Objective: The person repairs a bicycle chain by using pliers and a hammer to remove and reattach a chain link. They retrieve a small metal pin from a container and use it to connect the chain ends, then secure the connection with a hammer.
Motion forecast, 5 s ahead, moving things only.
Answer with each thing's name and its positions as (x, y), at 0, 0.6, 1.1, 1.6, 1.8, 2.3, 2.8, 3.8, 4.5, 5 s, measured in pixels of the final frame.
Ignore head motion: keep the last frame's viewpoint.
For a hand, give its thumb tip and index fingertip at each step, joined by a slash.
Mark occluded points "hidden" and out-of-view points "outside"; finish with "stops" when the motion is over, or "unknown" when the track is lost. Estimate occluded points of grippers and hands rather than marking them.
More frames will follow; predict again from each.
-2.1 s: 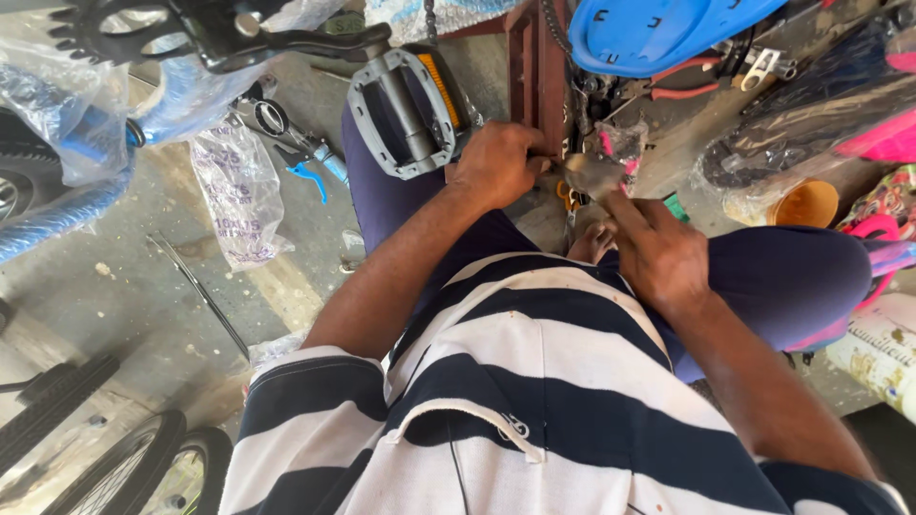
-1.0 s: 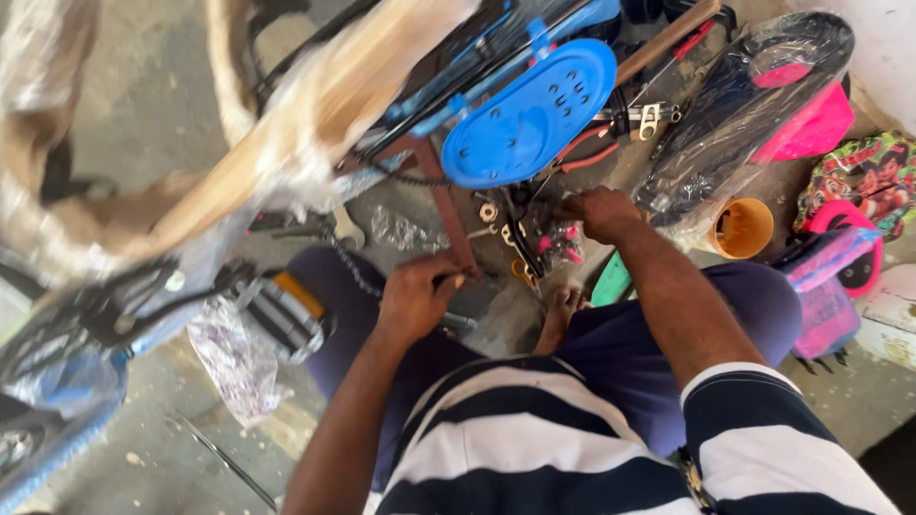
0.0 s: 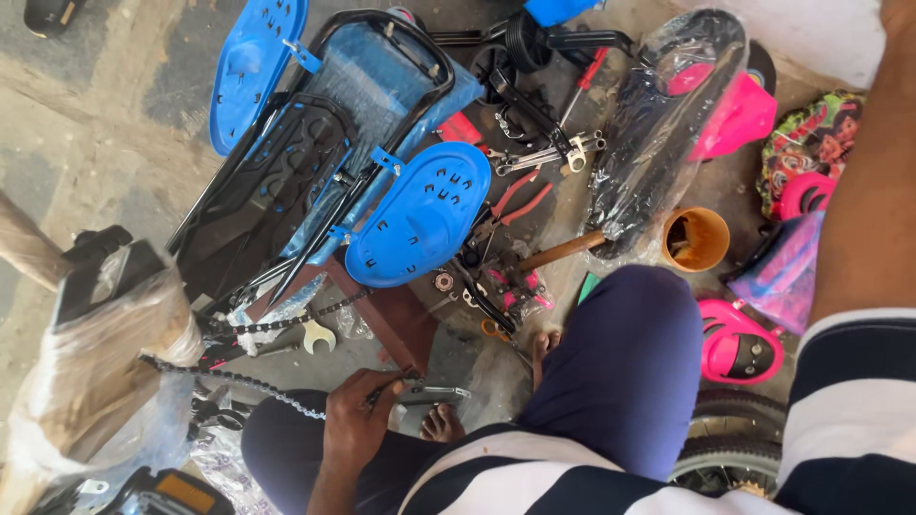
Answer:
bicycle chain: (261, 386) (303, 390) (311, 382) (314, 383) (295, 376) (304, 369) (305, 364) (304, 363) (284, 366) (298, 372)
thin metal punch: hidden hidden hidden hidden hidden hidden (499, 308) (454, 392) (428, 362) (475, 338)
left hand: (398, 385)/(399, 372) (410, 374)/(406, 363) (421, 366)/(415, 360) (427, 361)/(421, 354) (424, 358)/(418, 352) (419, 355)/(413, 349) (419, 353)/(413, 347) (421, 364)/(418, 351) (417, 365)/(386, 341) (422, 371)/(415, 360)
right hand: (731, 62)/(736, 44) (532, 256)/(525, 233) (452, 380)/(442, 371) (493, 333)/(490, 329) (489, 286)/(488, 279) (509, 244)/(509, 235) (483, 326)/(494, 308) (442, 386)/(437, 385) (413, 374)/(405, 358) (443, 355)/(438, 346)

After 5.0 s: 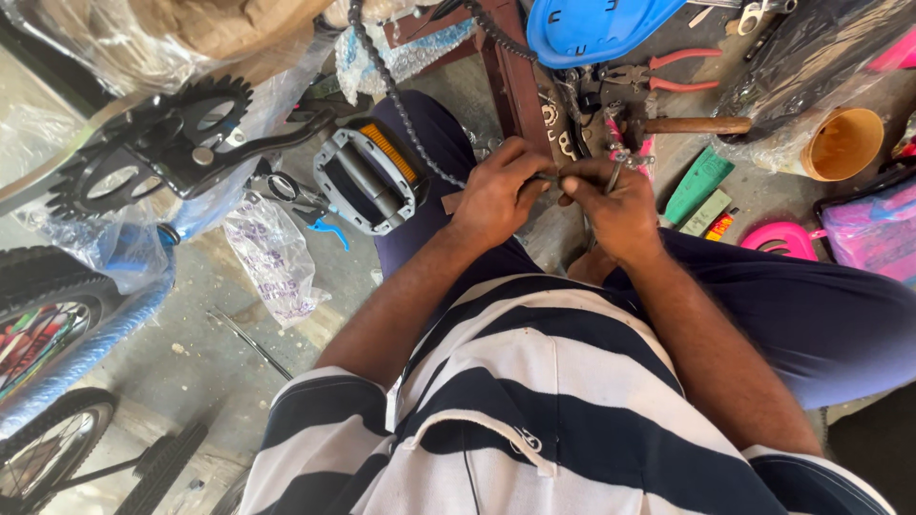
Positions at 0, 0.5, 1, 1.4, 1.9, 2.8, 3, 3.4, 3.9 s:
small hammer with brown wooden handle: (684, 126) (684, 126) (684, 126) (684, 126) (684, 126) (693, 129) (691, 147) (755, 242) (680, 247)
bicycle chain: (406, 126) (398, 123) (398, 125) (402, 126) (403, 127) (395, 121) (401, 125) (392, 99) (398, 97)
thin metal punch: (614, 176) (605, 175) (665, 168) (657, 208) (639, 203) (560, 195) (572, 190) stops
right hand: (566, 180)/(563, 170) (560, 183)/(558, 176) (634, 170)/(621, 166) (617, 193)/(614, 188) (599, 192)/(604, 187) (665, 143)/(671, 119) (658, 142)/(672, 131) (739, 229)/(733, 198) (724, 248)/(725, 197)

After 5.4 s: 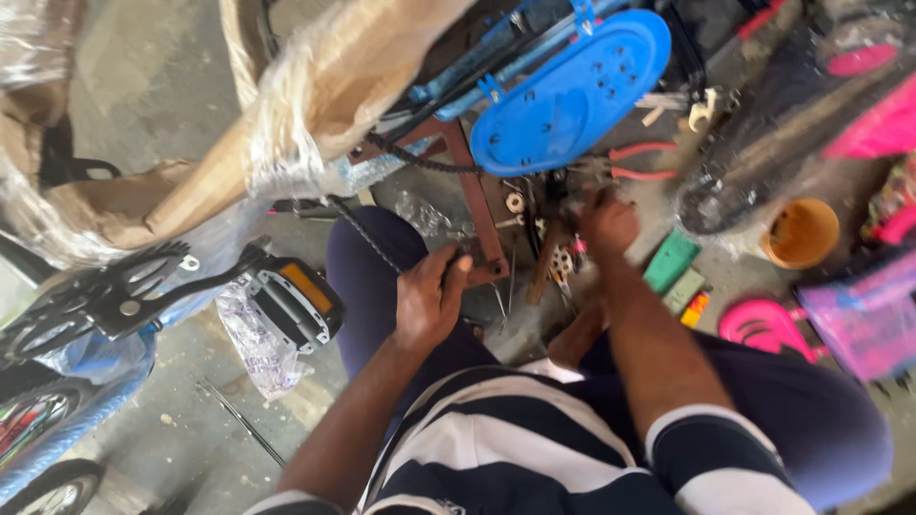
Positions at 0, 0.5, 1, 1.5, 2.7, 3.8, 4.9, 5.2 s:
red-handled pliers: (624, 163) (628, 203) (571, 300) (512, 303) (524, 299) (518, 311) stops
bicycle chain: (369, 240) (335, 200) (321, 193) (311, 195) (335, 203) (345, 210) (341, 210) (332, 196)
left hand: (468, 260)/(460, 247) (446, 253)/(436, 241) (469, 260)/(461, 250) (473, 278)/(464, 269) (473, 256)/(476, 242) (475, 247)/(483, 239) (487, 260)/(488, 265) (475, 259)/(478, 245)
right hand: (583, 200)/(601, 201) (629, 222)/(648, 215) (554, 323)/(557, 313) (515, 336)/(524, 304) (525, 334)/(527, 316) (531, 338)/(535, 307) (544, 322)/(550, 303) (546, 324)/(553, 303)

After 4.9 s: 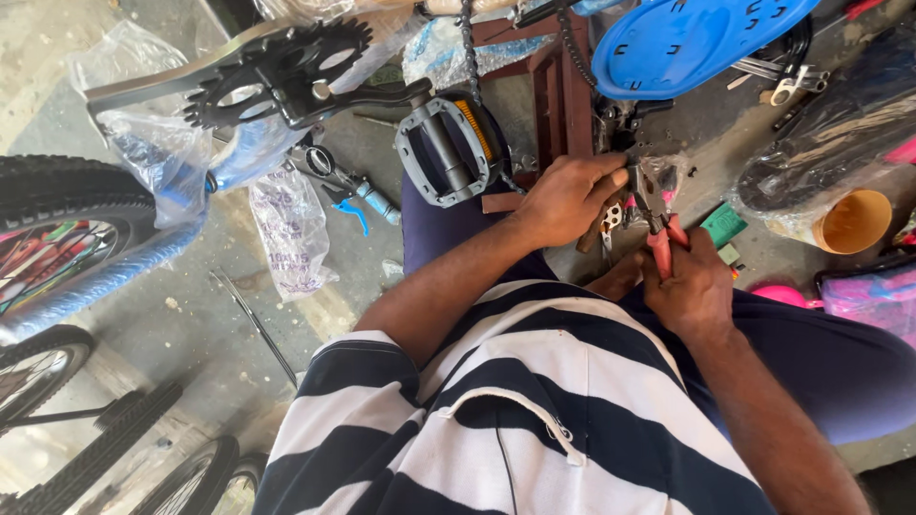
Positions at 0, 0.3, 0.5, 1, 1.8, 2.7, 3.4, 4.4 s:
red-handled pliers: (655, 229) (656, 230) (659, 238) (662, 239) (672, 234) (684, 213) stops
bicycle chain: (475, 93) (474, 73) (456, 72) (462, 79) (467, 84) (473, 188) (675, 59) (442, 137)
left hand: (627, 172)/(619, 181) (614, 169)/(616, 157) (612, 173)/(614, 149) (613, 184)/(627, 158) (624, 175)/(631, 143) (567, 199)/(567, 190) (548, 198)/(541, 182) (589, 173)/(576, 166)
right hand: (642, 260)/(654, 241) (646, 261)/(658, 241) (640, 275)/(649, 250) (639, 273)/(645, 260) (639, 293)/(650, 269) (603, 109)/(621, 73) (754, 130)/(762, 113) (602, 145)/(603, 134)

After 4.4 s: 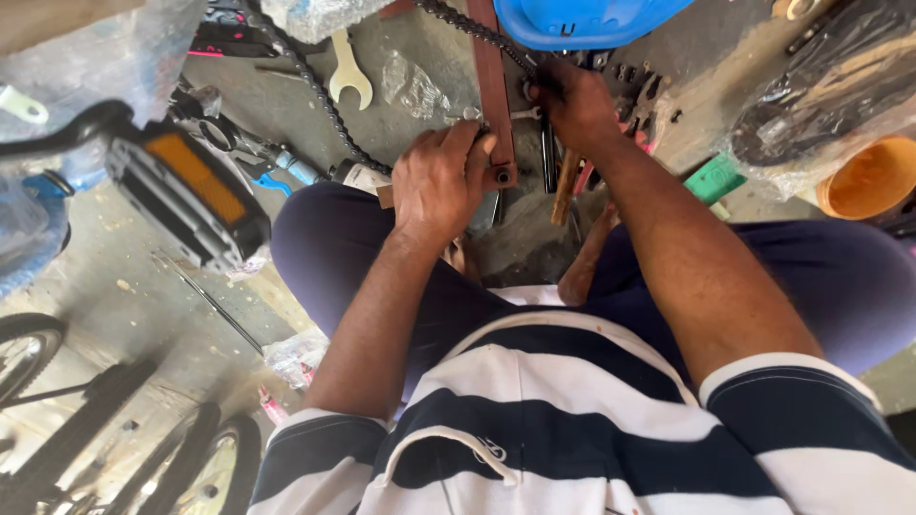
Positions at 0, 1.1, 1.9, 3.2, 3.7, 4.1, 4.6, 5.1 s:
left hand: (489, 141)/(476, 132) (490, 115)/(490, 94) (484, 132)/(479, 129) (516, 153)/(514, 140) (515, 153)/(515, 137) (518, 156)/(518, 139) (514, 151)/(516, 134) (525, 155)/(525, 139)
right hand: (534, 89)/(536, 74) (589, 190)/(566, 177) (549, 93)/(522, 85) (538, 130)/(531, 103) (557, 110)/(546, 88) (554, 110)/(536, 100) (547, 124)/(537, 102) (544, 130)/(541, 115)

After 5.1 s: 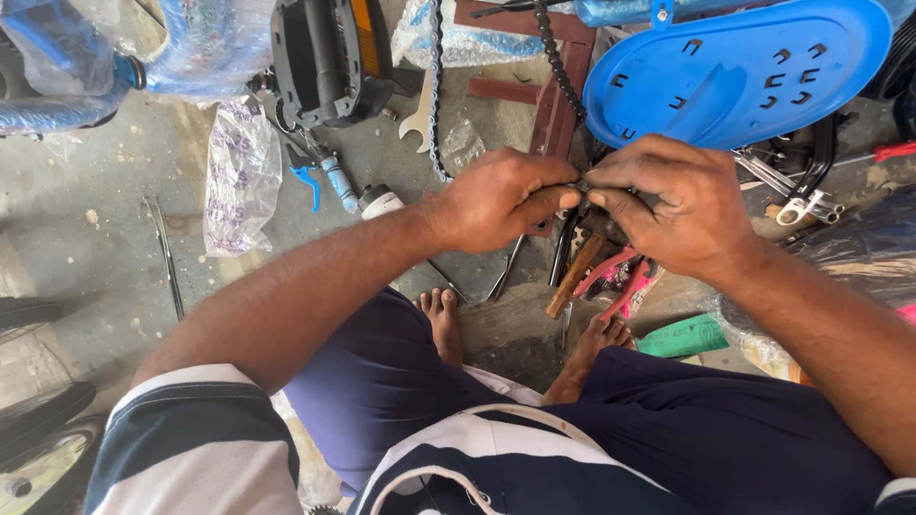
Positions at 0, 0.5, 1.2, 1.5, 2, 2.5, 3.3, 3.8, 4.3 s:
bicycle chain: (435, 107) (421, 130) (417, 131) (413, 125) (434, 104) (436, 107) (427, 86) (432, 66) (581, 47)
left hand: (577, 201)/(577, 195) (568, 225)/(570, 206) (566, 233)/(571, 215) (579, 205)/(570, 200) (591, 180)/(584, 191) (590, 183)/(587, 192) (562, 163)/(553, 151) (519, 169)/(503, 164) (637, 211)/(709, 188)
right hand: (595, 194)/(599, 179) (594, 220)/(595, 209) (594, 223)/(592, 217) (600, 202)/(602, 192) (620, 180)/(623, 157) (624, 181)/(609, 180) (647, 141)/(645, 122) (617, 174)/(602, 162) (754, 242)/(714, 241)

